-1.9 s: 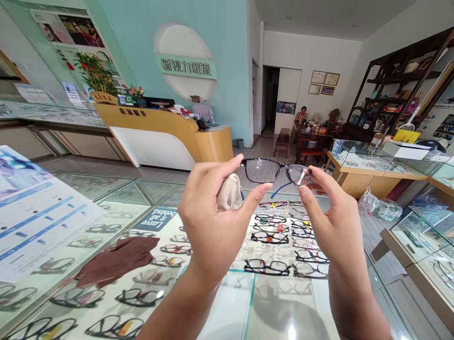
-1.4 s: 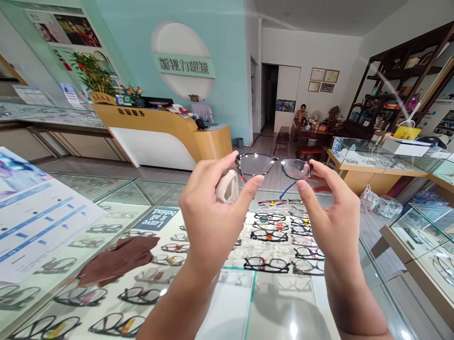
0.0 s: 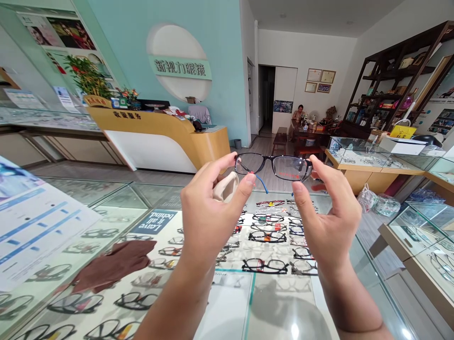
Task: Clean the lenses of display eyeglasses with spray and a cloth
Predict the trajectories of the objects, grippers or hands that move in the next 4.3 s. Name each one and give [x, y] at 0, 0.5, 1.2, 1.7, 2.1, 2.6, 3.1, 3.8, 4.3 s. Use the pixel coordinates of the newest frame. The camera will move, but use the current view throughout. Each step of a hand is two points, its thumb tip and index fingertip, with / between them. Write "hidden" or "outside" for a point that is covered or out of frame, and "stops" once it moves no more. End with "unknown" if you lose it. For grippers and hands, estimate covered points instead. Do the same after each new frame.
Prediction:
black eyeglasses with blue temples: [272, 166] [272, 166] [270, 165] [270, 166] [268, 163] [270, 164] [268, 163] [269, 165] [262, 159]
left hand: [254, 172]/[238, 156] [254, 173]/[239, 157] [259, 174]/[234, 157] [260, 175]/[235, 156] [253, 172]/[233, 151] [252, 172]/[236, 152] [252, 172]/[233, 153] [257, 172]/[230, 147] [253, 164]/[220, 144]
right hand: [298, 183]/[303, 156] [297, 182]/[304, 156] [289, 179]/[297, 156] [287, 179]/[293, 159] [289, 179]/[298, 154] [295, 179]/[304, 154] [294, 180]/[301, 154] [293, 187]/[310, 154] [282, 186]/[299, 146]

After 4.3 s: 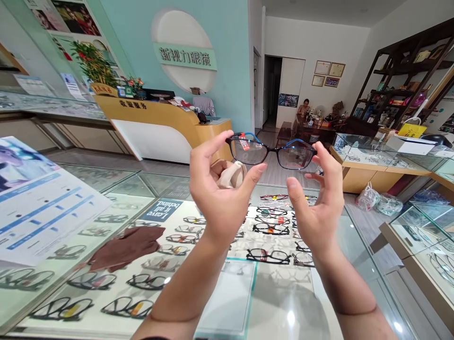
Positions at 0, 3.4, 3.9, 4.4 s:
black eyeglasses with blue temples: [272, 152] [271, 254] [263, 241] [265, 211]
beige cleaning cloth: [231, 176] [213, 295] [196, 280] [167, 259]
left hand: [263, 157]/[231, 135] [257, 274]/[219, 240] [254, 265]/[205, 219] [257, 231]/[177, 184]

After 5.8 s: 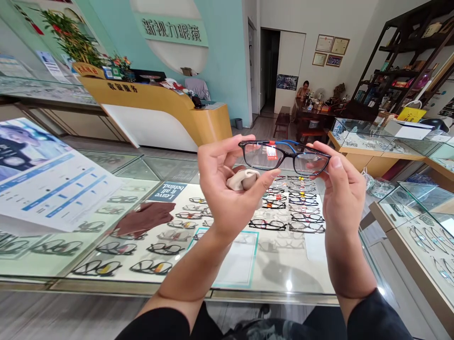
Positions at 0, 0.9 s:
left hand: [286, 173]/[241, 143] [290, 170]/[253, 144]

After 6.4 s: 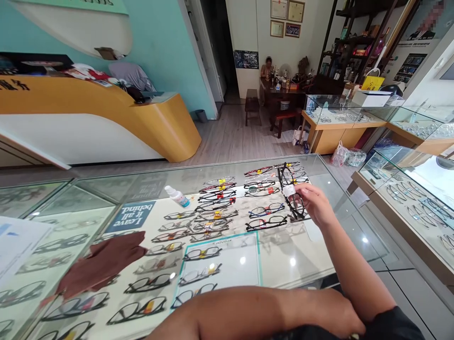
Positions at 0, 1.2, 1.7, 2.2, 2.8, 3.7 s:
round black eyeglasses: [291, 191] [278, 192] [281, 194] [289, 201] [289, 190] [280, 198]
beige cleaning cloth: hidden [262, 201] [260, 200] [242, 222] [245, 212] [257, 212]
left hand: outside/[358, 339] [277, 195]/[274, 195] [277, 194]/[270, 200] [252, 188]/[249, 194] [244, 180]/[250, 178] [271, 190]/[266, 188]
right hand: [297, 186]/[291, 191] [283, 192]/[281, 191] [282, 196]/[285, 200] [290, 201]/[290, 205] [294, 188]/[294, 191] [285, 197]/[282, 198]

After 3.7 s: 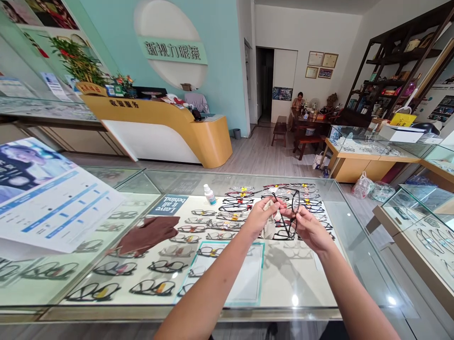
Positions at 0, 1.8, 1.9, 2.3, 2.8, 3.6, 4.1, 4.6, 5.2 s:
round black eyeglasses: [292, 213] [325, 201] [323, 202] [315, 204] [303, 208] [286, 216] [294, 211] [300, 208] [299, 209]
beige cleaning cloth: [269, 223] [227, 202] [232, 204] [262, 217] [262, 233] hidden hidden [223, 203] hidden
small white spray bottle: [209, 195] [212, 187] [218, 189] [255, 199] [262, 214] [273, 212] [281, 222] [203, 191] [196, 198]
left hand: [285, 204]/[280, 202] [215, 177]/[218, 178] unknown
right hand: [296, 213]/[293, 215] [328, 203]/[325, 200] [326, 203]/[324, 200] [317, 205]/[316, 202] [304, 209]/[303, 207] [287, 221]/[289, 221] [297, 211]/[296, 212] [303, 207]/[302, 209] [299, 207]/[300, 208]

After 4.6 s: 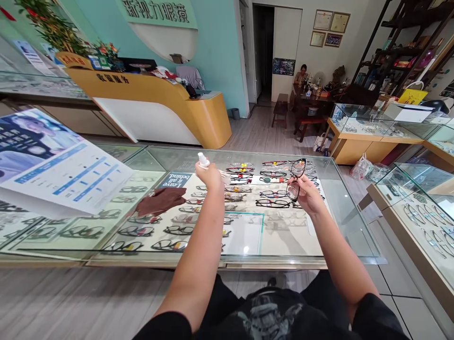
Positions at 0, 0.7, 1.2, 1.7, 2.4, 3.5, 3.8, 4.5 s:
round black eyeglasses: [295, 179] [294, 181] [293, 180] [296, 179] [296, 180] [302, 178] stops
beige cleaning cloth: [224, 178] hidden hidden hidden [270, 183] [279, 192] [281, 197] [283, 198]
small white spray bottle: [204, 162] [199, 170] [202, 171] [205, 174] stops
left hand: [215, 162]/[207, 158] [206, 161]/[202, 164] [206, 161]/[201, 163] [198, 165]/[180, 156] [271, 182]/[267, 171] [273, 178]/[277, 178] [281, 195]/[282, 187] [284, 187]/[284, 190]

